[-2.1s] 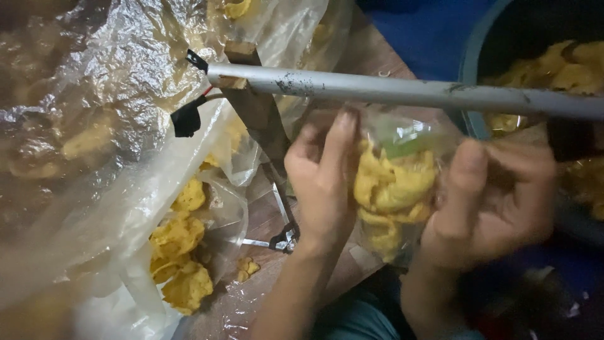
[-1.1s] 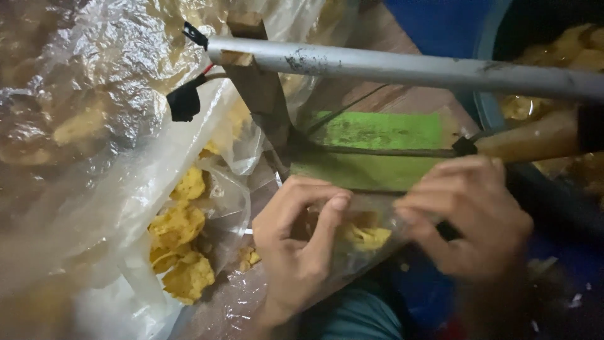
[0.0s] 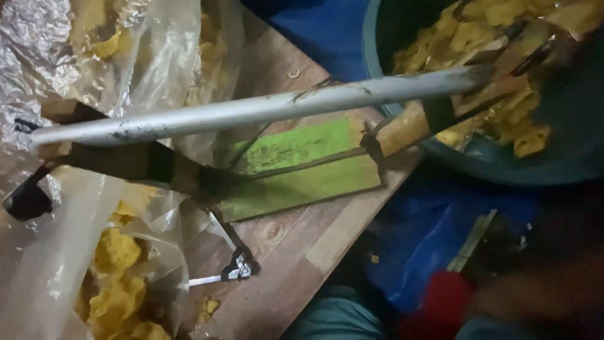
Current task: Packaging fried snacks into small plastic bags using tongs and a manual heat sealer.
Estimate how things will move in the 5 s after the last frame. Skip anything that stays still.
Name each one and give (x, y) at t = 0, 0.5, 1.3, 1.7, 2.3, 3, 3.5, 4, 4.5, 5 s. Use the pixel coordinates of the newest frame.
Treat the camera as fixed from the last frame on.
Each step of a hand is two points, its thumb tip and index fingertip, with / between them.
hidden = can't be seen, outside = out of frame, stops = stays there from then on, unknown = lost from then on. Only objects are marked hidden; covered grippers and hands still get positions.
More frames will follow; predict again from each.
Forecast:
right hand: (570, 151)/(557, 132) (280, 299)/(271, 291) outside outside outside outside outside outside (260, 293)/(258, 290) outside

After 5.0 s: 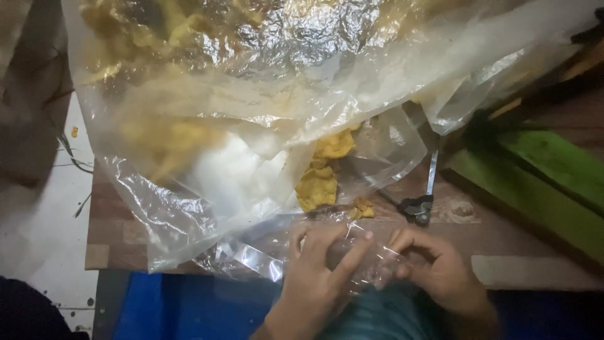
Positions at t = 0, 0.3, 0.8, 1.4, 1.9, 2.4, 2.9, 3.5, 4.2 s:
small clear plastic bag: (359, 255) (349, 254) (355, 253) (358, 261) (350, 281) (348, 273) (359, 289) (382, 305) (372, 307)
left hand: (369, 266)/(366, 237) (367, 273)/(360, 234) (362, 265)/(351, 216) (363, 288)/(355, 228) (363, 281)/(350, 225) (369, 273)/(348, 224) (385, 289)/(359, 235) (369, 312)/(390, 271) (354, 329)/(390, 270)
right hand: (395, 274)/(392, 267) (386, 261)/(377, 255) (382, 255)/(396, 253) (403, 284)/(379, 269) (381, 310)/(380, 288) (388, 308)/(369, 290) (414, 310)/(383, 300) (437, 334)/(424, 310) outside/(381, 317)

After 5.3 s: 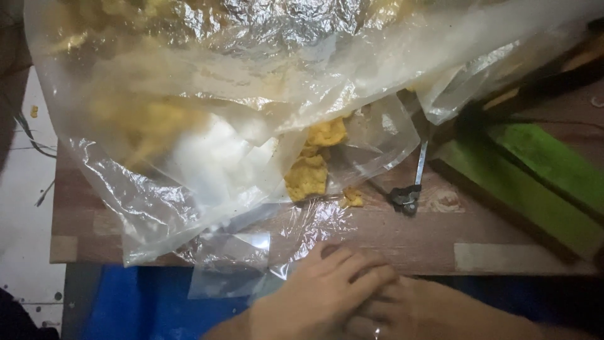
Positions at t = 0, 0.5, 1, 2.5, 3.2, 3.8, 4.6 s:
small clear plastic bag: (359, 307) (356, 303) (308, 285) (278, 268) (295, 239) (323, 251) (334, 245)
metal tongs with black taped hinge: (396, 167) (396, 167) (396, 167) (374, 130) (462, 224) (430, 261) (400, 255)
yellow fried chip: hidden hidden hidden (321, 134) (401, 197) (365, 246) hidden
left hand: (380, 323)/(392, 272) (370, 319)/(372, 262) (338, 304)/(316, 246) (318, 292)/(291, 239) (332, 243)/(317, 207) (353, 257)/(348, 224) (362, 243)/(370, 232)
right hand: (372, 332)/(343, 317) (404, 316)/(379, 285) (373, 193)/(391, 191) (428, 162)/(392, 129) (481, 253)/(471, 215) (447, 272)/(445, 253) (417, 276)/(425, 256)

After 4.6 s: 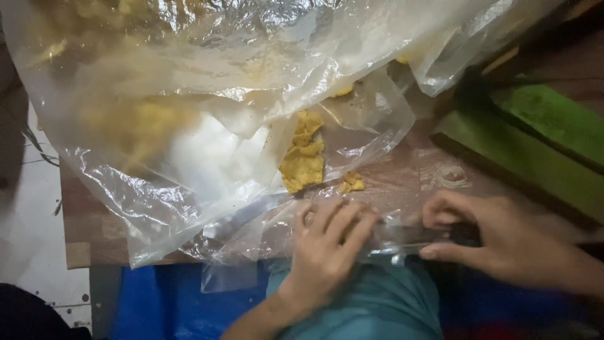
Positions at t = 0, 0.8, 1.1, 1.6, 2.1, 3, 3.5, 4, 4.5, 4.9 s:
small clear plastic bag: (335, 231) (328, 227) (299, 233) (298, 232) (305, 215) (316, 224) (320, 225) (323, 226) (320, 227) (327, 228)
metal tongs with black taped hinge: (406, 236) (414, 229) (453, 158) (365, 99) (484, 183) (498, 232) (477, 230) (457, 228) (454, 228) (447, 235)
broad yellow fried chip: hidden hidden hidden hidden (421, 139) (417, 215) (398, 215) (377, 218) (363, 218) (352, 224)
left hand: (364, 227)/(372, 215) (337, 221)/(327, 194) (312, 224)/(266, 189) (321, 237)/(271, 191) (337, 223)/(297, 180) (332, 241)/(316, 189) (339, 243)/(318, 191) (342, 246)/(319, 196) (352, 239)/(336, 200) (358, 237)/(344, 197)
right hand: (426, 256)/(434, 236) (437, 257)/(454, 240) (485, 206)/(495, 179) (369, 89)/(363, 87) (501, 209)/(523, 198) (525, 248)/(538, 226) (501, 245)/(517, 226) (481, 244)/(495, 226) (480, 248)/(492, 226) (476, 251)/(499, 238)

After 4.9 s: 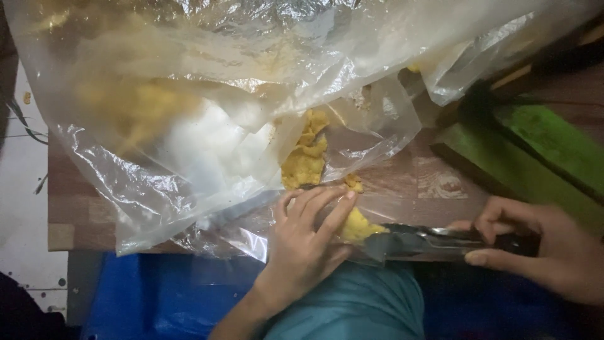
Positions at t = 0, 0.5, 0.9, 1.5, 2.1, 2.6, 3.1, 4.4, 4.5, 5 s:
small clear plastic bag: (330, 227) (334, 227) (341, 232) (326, 221) (316, 232) (296, 256) (319, 274) (278, 222) (285, 242) (318, 254)
metal tongs with black taped hinge: (445, 242) (431, 229) (419, 238) (402, 227) (457, 241) (349, 133) (405, 119) hidden hidden (424, 135)
yellow fried chip: hidden (278, 217) (278, 213) (277, 208) hidden hidden (312, 297) (283, 248) (290, 270) (310, 286)
broad yellow fried chip: (351, 225) (339, 215) (349, 221) (322, 205) (304, 229) (292, 256) (323, 269) (277, 213) (283, 234) (318, 254)
left hand: (360, 237)/(352, 196) (362, 232)/(360, 200) (369, 266)/(341, 186) (347, 234)/(348, 196) (327, 229)/(312, 205) (296, 275)/(297, 224) (315, 260)/(324, 225) (234, 193)/(257, 147) (273, 237)/(260, 159) (331, 271)/(314, 207)
right hand: (472, 260)/(496, 248) (454, 251)/(469, 238) (439, 248)/(460, 236) (423, 242)/(446, 236) (479, 261)/(494, 238) (357, 156)/(372, 136) (409, 149)/(430, 135) (344, 74)/(356, 99) (349, 81)/(366, 112) (434, 159)/(456, 157)

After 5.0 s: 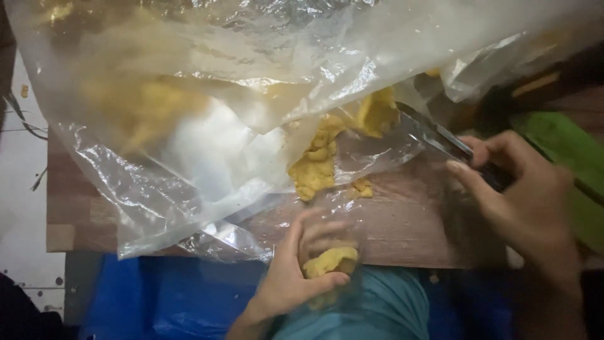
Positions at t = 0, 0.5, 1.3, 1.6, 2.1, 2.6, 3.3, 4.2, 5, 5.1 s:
small clear plastic bag: (330, 263) (335, 257) (338, 253) (337, 251) (353, 261) (357, 273) (360, 276) (359, 259) (363, 272) (365, 271)
metal tongs with black taped hinge: (442, 142) (435, 139) (475, 216) (483, 239) (500, 250) (493, 250) (483, 250) (457, 276) (450, 284) (464, 283)
yellow fried chip: (323, 296) (331, 284) hidden hidden hidden hidden hidden hidden hidden hidden
broad yellow fried chip: (330, 263) (335, 252) (333, 258) (329, 259) (338, 268) (336, 280) (343, 286) (336, 270) hidden hidden
curled yellow fried chip: (377, 112) (375, 117) (386, 202) (384, 218) (391, 238) (391, 243) (391, 252) (367, 242) (363, 268) (365, 268)
left hand: (345, 281)/(326, 213) (344, 263)/(340, 208) (357, 285)/(335, 214) (358, 280)/(335, 209) (358, 287)/(351, 229) (355, 300)/(361, 244) (364, 322)/(363, 235) (366, 276)/(361, 225) (374, 278)/(376, 236) (371, 280)/(374, 237)
right hand: (452, 167)/(475, 165) (445, 167)/(465, 164) (491, 239)/(526, 239) (495, 266)/(528, 259) (533, 291)/(523, 232) unknown

